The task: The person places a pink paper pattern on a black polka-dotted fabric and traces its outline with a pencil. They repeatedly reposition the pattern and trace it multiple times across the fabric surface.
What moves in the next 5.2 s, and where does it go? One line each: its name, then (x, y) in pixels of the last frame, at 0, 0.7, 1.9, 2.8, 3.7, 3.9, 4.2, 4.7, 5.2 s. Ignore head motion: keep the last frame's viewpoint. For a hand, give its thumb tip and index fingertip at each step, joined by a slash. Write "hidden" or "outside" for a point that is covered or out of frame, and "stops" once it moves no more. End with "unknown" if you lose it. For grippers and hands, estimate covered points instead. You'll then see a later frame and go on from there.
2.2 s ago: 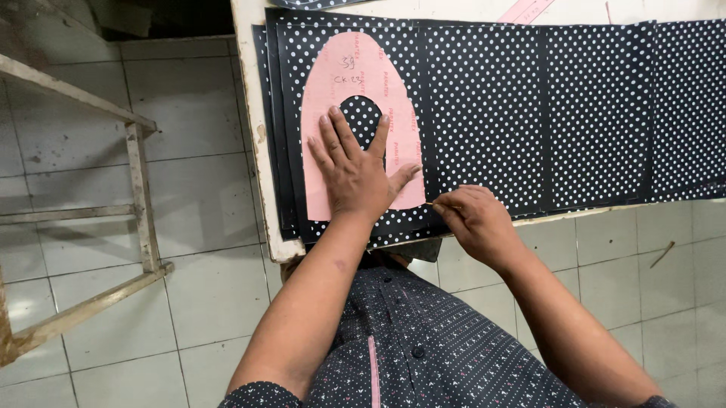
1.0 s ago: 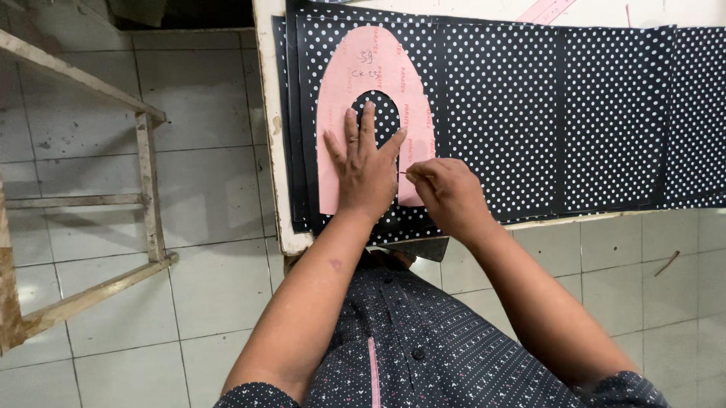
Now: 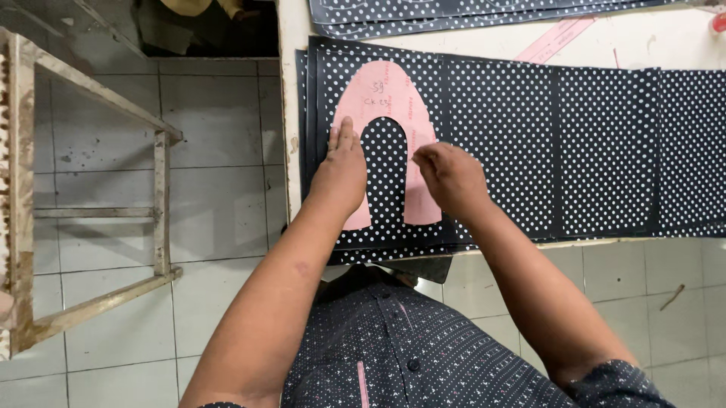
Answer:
pink U-shaped paper pattern: (383, 101) (381, 96) (380, 100) (379, 99) (504, 222) (505, 220) (503, 224) (502, 221) (493, 198)
thin tracing pencil: (415, 159) (369, 125) (371, 224) (444, 155) (562, 174) (563, 170) (565, 164) (568, 155) (571, 145)
left hand: (347, 165)/(352, 130) (342, 165)/(351, 152) (357, 204)/(357, 140) (359, 197)/(334, 154) (339, 190)/(313, 156) (339, 192)/(313, 159) (338, 195)/(316, 163) (336, 193)/(316, 166) (378, 192)/(369, 160)
right hand: (414, 159)/(418, 156) (366, 122)/(367, 117) (376, 231)/(376, 225) (432, 159)/(435, 147) (548, 171)/(554, 157) (542, 167)/(553, 155) (542, 171)/(552, 157) (540, 172)/(552, 157) (546, 149)/(554, 133)

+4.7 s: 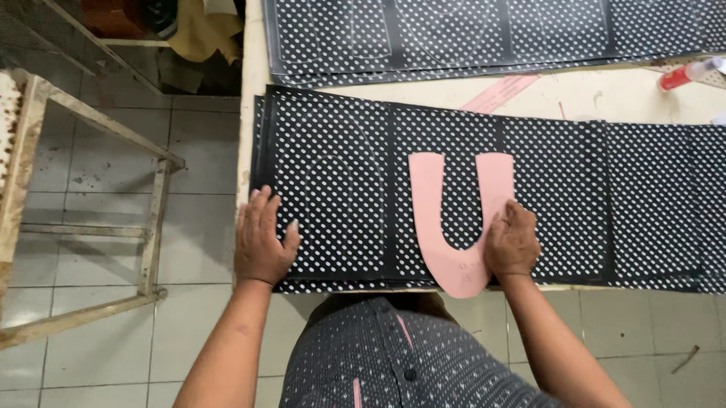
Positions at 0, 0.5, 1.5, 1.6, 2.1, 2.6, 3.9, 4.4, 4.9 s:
pink U-shaped paper pattern: (462, 262) (452, 238) (438, 236) stops
thin tracing pencil: (523, 200) (525, 191) (501, 186) (501, 187) (496, 211) (497, 211) (497, 208) hidden hidden
left hand: (293, 226)/(276, 199) (336, 226)/(328, 196) (406, 247)/(388, 197) (407, 246)/(388, 196) (399, 242)/(386, 199) stops
right hand: (497, 216)/(509, 202) (500, 194)/(510, 179) (482, 193)/(484, 177) (481, 192)/(484, 176) (479, 234)/(486, 198) stops

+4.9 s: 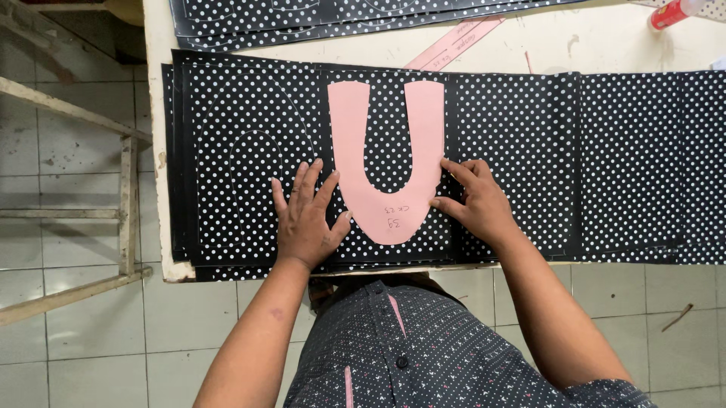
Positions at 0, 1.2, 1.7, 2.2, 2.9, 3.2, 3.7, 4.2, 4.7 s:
pink U-shaped paper pattern: (389, 207) (391, 208) (391, 208) (390, 208) (390, 207) (389, 205) (390, 205) (401, 197) (363, 140)
thin tracing pencil: hidden (454, 176) (454, 176) (454, 177) (454, 177) (454, 175) (431, 164) (407, 153) (349, 207)
left hand: (349, 214)/(335, 174) (355, 213)/(337, 175) (356, 214)/(337, 176) (356, 214)/(337, 176) (357, 215)/(337, 176) (357, 214)/(336, 175) (358, 211)/(343, 175) (389, 214)/(361, 182) (407, 219)/(402, 195)
right hand: (432, 204)/(443, 162) (434, 203)/(445, 163) (434, 203)/(445, 163) (434, 203)/(444, 162) (434, 203)/(444, 162) (434, 201)/(443, 160) (438, 200)/(443, 159) (412, 165)/(407, 159) (345, 200)/(348, 198)

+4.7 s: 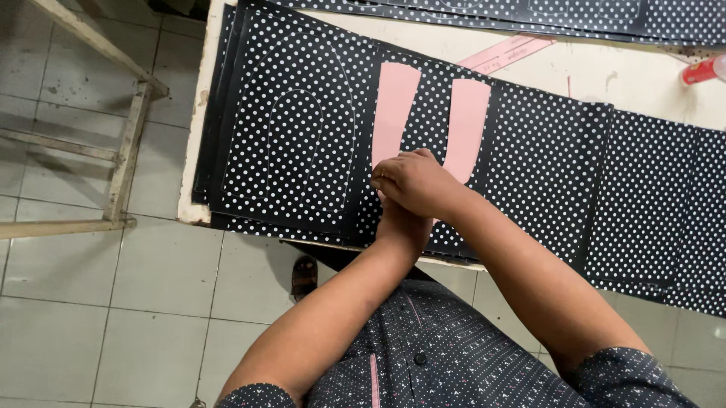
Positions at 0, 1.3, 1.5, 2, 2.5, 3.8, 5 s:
pink U-shaped paper pattern: (395, 130) (420, 196) (421, 196) (418, 197) (416, 199) (432, 205) (418, 197)
thin tracing pencil: (375, 189) (414, 55) (429, 66) (404, 152) (450, 152) (495, 84) (437, 226)
left hand: (421, 215)/(420, 192) (387, 168)/(383, 107) (392, 157)/(376, 107) (394, 202)/(391, 105) (393, 201)/(388, 108) (400, 193)/(452, 140) (400, 199)/(422, 153)
right hand: (374, 181)/(375, 181) (398, 46)/(405, 42) (419, 55)/(424, 53) (408, 151)/(407, 150) (446, 156)/(451, 160) (493, 75)/(495, 76) (439, 235)/(440, 231)

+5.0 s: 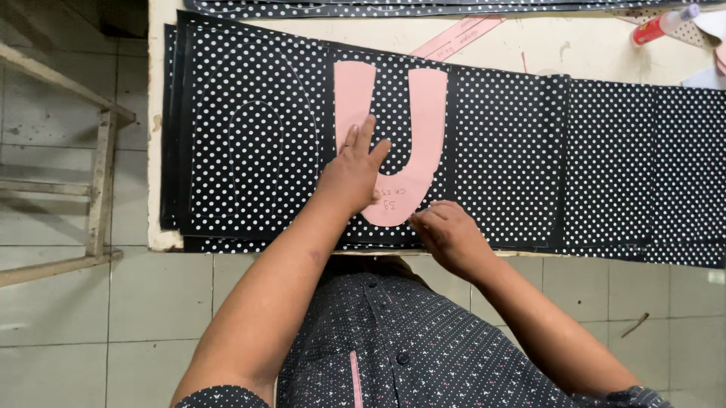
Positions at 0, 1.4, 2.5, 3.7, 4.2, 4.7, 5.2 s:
pink U-shaped paper pattern: (391, 190) (355, 127) (396, 186) (477, 115) (485, 112) (489, 112) (491, 112)
thin tracing pencil: (413, 216) (355, 199) (462, 91) (537, 187) (535, 188) (546, 201) (549, 201)
left hand: (375, 194)/(389, 145) (406, 189)/(393, 165) (362, 206)/(337, 172) (344, 206)/(330, 171) (439, 230)/(428, 180) (433, 234)/(430, 184) (434, 234)/(432, 186)
right hand: (415, 225)/(416, 221) (362, 194)/(354, 192) (453, 95)/(447, 99) (526, 196)/(528, 181) (526, 201)/(529, 180) (532, 228)/(532, 188) (533, 227)/(533, 188)

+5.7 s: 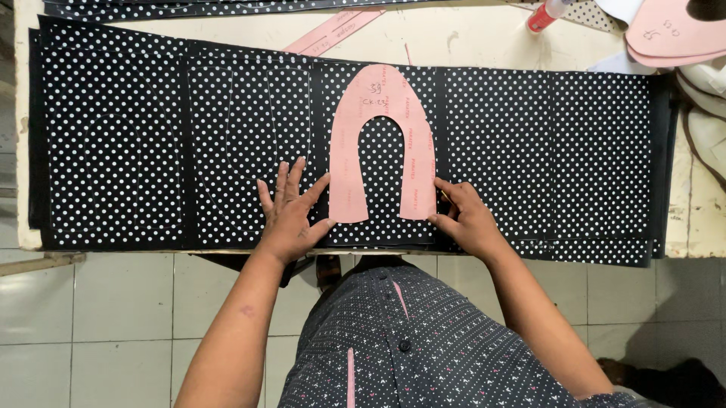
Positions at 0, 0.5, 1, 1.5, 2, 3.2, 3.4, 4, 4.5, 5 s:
left hand: (333, 225)/(329, 179) (331, 221)/(329, 182) (328, 218)/(330, 189) (325, 218)/(329, 195) (348, 174)/(342, 136) (352, 183)/(346, 153) (343, 204)/(338, 152) (337, 217)/(336, 150) stops
right hand: (433, 220)/(435, 181) (432, 217)/(434, 178) (434, 217)/(435, 183) (434, 216)/(435, 188) (423, 162)/(430, 136) (428, 192)/(429, 141) (436, 199)/(426, 139) (436, 198)/(427, 139) (431, 200)/(429, 136) (430, 200)/(427, 137)

